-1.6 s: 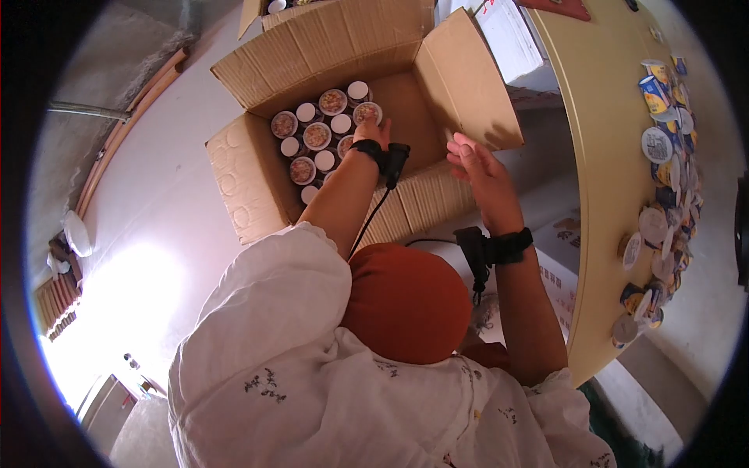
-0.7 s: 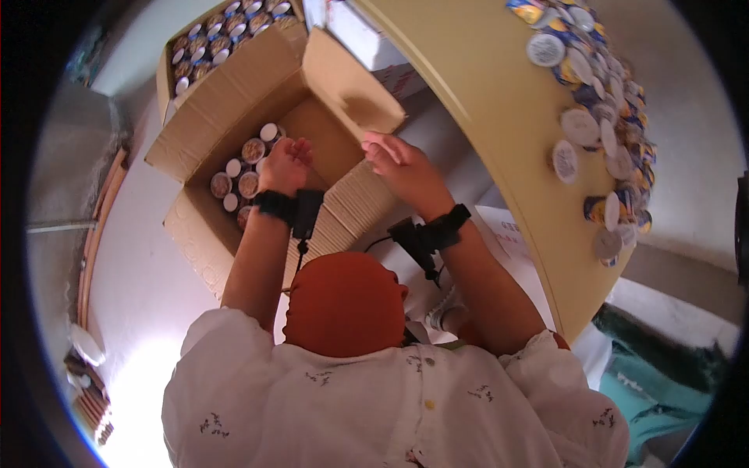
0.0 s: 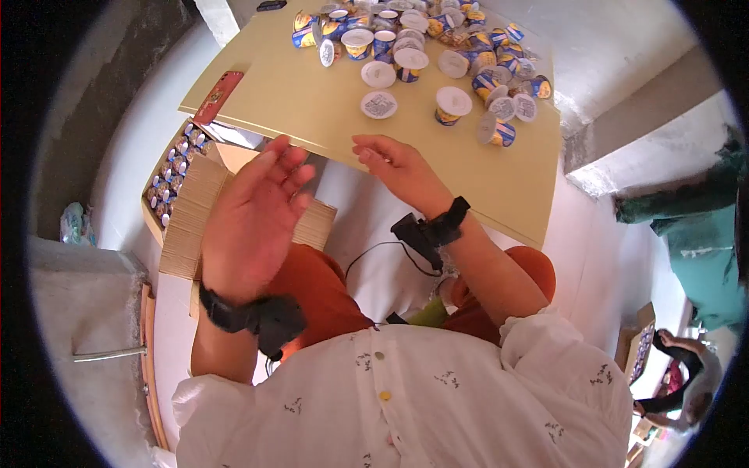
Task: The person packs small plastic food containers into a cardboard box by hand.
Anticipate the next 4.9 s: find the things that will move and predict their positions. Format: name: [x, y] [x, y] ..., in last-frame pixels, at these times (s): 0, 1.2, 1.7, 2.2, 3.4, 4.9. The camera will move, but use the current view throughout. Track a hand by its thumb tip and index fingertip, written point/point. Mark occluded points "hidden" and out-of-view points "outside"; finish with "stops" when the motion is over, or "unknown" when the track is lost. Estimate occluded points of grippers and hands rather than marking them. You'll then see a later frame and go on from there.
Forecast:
blue and yellow yogurt cup: [497, 132] [497, 132] [497, 132] [480, 145] [475, 152] [475, 152]
clear cereal topping container with printed seal: [524, 108] [526, 107] [517, 111] [536, 127] [535, 121] [527, 101]
blue and yellow yogurt cup: [452, 105] [442, 106] [415, 86] [417, 92] stops
left hand: [263, 158]/[285, 143] [451, 121]/[459, 96] [448, 109]/[449, 85] [475, 159]/[482, 131] [465, 133]/[450, 116] [379, 26]/[354, 10]
right hand: [363, 155]/[357, 143] [509, 110]/[522, 95] [488, 125]/[494, 113] [518, 124]/[524, 121] [517, 119]/[513, 111] [541, 113]/[523, 107]

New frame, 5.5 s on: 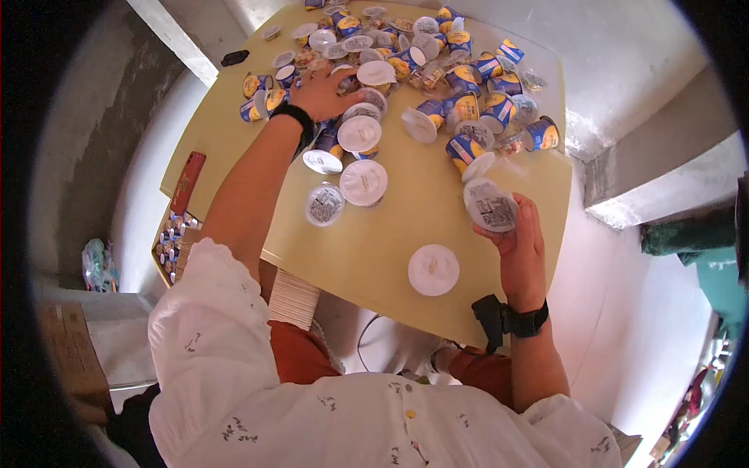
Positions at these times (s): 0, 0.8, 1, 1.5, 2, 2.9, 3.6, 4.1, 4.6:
clear cereal topping container with printed seal: [491, 207] [496, 206] [495, 206] [494, 208] [497, 222] [482, 238] [433, 274] stops
left hand: [363, 99]/[352, 69] [385, 84]/[376, 79] [396, 93]/[391, 87] [394, 93]/[382, 92] [421, 135]/[420, 123] [424, 294]/[427, 280] [428, 302]/[413, 237] [436, 298]/[424, 235] [437, 294]/[427, 239]
right hand: [526, 206]/[503, 196] [526, 206]/[508, 196] [526, 206]/[507, 196] [527, 206]/[507, 197] [528, 224]/[514, 206] [477, 260]/[493, 217] [429, 298]/[438, 258] [435, 294]/[437, 258] [437, 295]/[435, 259]

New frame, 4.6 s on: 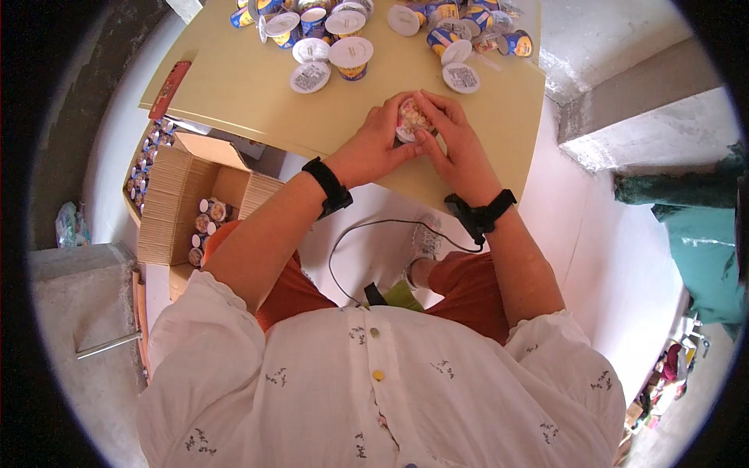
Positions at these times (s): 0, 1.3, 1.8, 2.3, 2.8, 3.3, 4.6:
blue and yellow yogurt cup: [413, 128] [415, 127] [413, 129] [393, 116] [375, 115] [368, 125] [347, 122]
clear cereal topping container with printed seal: [414, 118] [416, 118] [414, 122] [396, 127] [374, 148] [372, 158] [340, 138]
left hand: [419, 149]/[410, 92] [420, 147]/[410, 97] [418, 150]/[411, 100] [396, 152]/[387, 101] [370, 170]/[363, 106] [367, 184]/[360, 116] [331, 161]/[340, 121]
right hand: [421, 136]/[420, 97] [440, 120]/[430, 106] [441, 118]/[426, 107] [427, 108]/[414, 87] [391, 119]/[383, 98] [387, 125]/[376, 105] [342, 146]/[350, 96]

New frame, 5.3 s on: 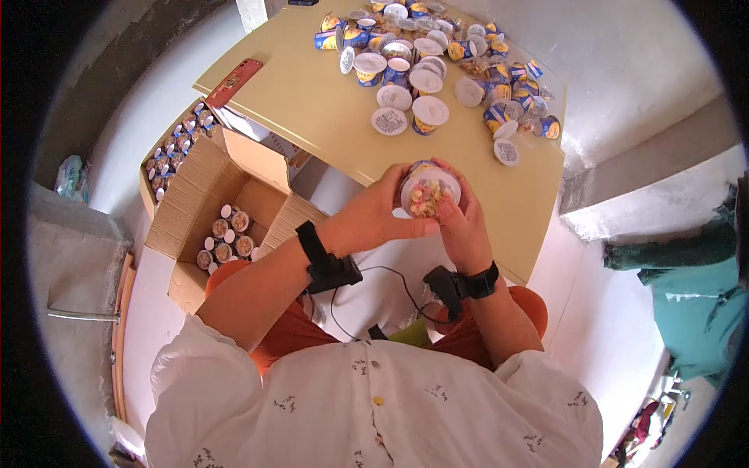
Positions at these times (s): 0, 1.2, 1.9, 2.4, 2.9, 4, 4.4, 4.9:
blue and yellow yogurt cup: [426, 181] [348, 157] [216, 194] [241, 214] [251, 216] [271, 234] [256, 230] hidden
clear cereal topping container with printed seal: [429, 197] [354, 169] [215, 190] [240, 212] [243, 203] hidden hidden hidden
left hand: [434, 228]/[423, 171] [342, 152]/[364, 156] [202, 194]/[217, 195] [229, 214]/[241, 214] [236, 214]/[248, 212] [274, 237]/[273, 237] [266, 240]/[255, 234] [235, 209]/[244, 216]
right hand: [439, 196]/[436, 163] [388, 143]/[357, 141] [219, 175]/[225, 188] [240, 204]/[245, 205] [247, 208]/[255, 213] [255, 202]/[259, 202] [258, 201]/[261, 200] [273, 195]/[277, 193]

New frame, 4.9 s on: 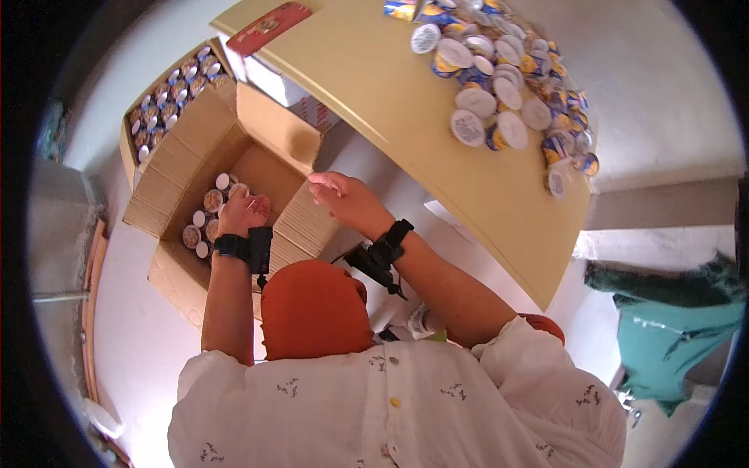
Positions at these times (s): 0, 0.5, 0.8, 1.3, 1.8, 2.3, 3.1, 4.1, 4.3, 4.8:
blue and yellow yogurt cup: [508, 131] [508, 131] [508, 131] [508, 131] [508, 131] [508, 131] [508, 131] [508, 131] [508, 131] [510, 150]
clear cereal topping container with printed seal: hidden hidden hidden hidden hidden [560, 140] [560, 140] [536, 173] [530, 171] [528, 177]
blue and yellow yogurt cup: [588, 164] [588, 164] [588, 164] [588, 164] [588, 164] [588, 164] [576, 138] hidden hidden hidden
left hand: [241, 185]/[250, 194] [295, 154]/[309, 156] [385, 233]/[406, 226] [665, 337]/[650, 300] [575, 171]/[562, 170] [483, 59]/[445, 32] [512, 113]/[487, 69] [525, 136]/[490, 103] [510, 155]/[476, 119] [519, 173]/[522, 137]
right hand: [315, 187]/[314, 182] [443, 210]/[427, 188] [510, 247]/[491, 220] [623, 288]/[612, 258] [626, 252]/[616, 232] [610, 175]/[602, 174] [560, 132]/[567, 125] [544, 175]/[541, 171] [537, 173]/[537, 167] [541, 165]/[537, 167]

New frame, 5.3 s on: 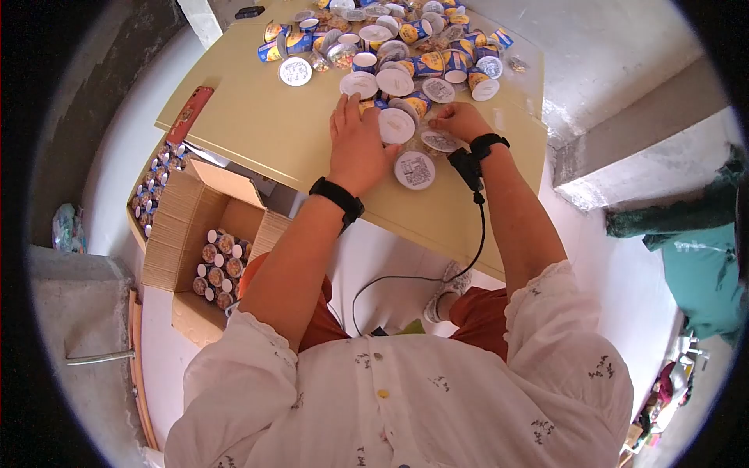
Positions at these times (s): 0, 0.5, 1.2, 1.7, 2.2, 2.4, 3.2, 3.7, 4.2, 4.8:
blue and yellow yogurt cup: [394, 128] [390, 114] [412, 183] [408, 181] [413, 182] stops
clear cereal topping container with printed seal: [414, 171] [414, 171] [414, 171] [414, 171] [414, 171] [414, 171] [411, 149] [434, 164] [424, 180] [420, 182]
left hand: [393, 146]/[374, 110] [398, 136]/[365, 96] [414, 206]/[399, 165] [415, 203]/[397, 156] [415, 203]/[398, 157] [418, 207]/[399, 157] [418, 210]/[403, 157] [424, 195]/[418, 130] [421, 205]/[412, 155] [420, 207]/[409, 157]
right hand: [430, 125]/[441, 123] [465, 151]/[460, 155] [446, 178]/[452, 171] [426, 204]/[422, 185] [425, 131]/[436, 111] [410, 119]/[434, 92] [426, 158]/[420, 151] [464, 154]/[450, 145] [440, 173]/[433, 162] [437, 178]/[427, 162]

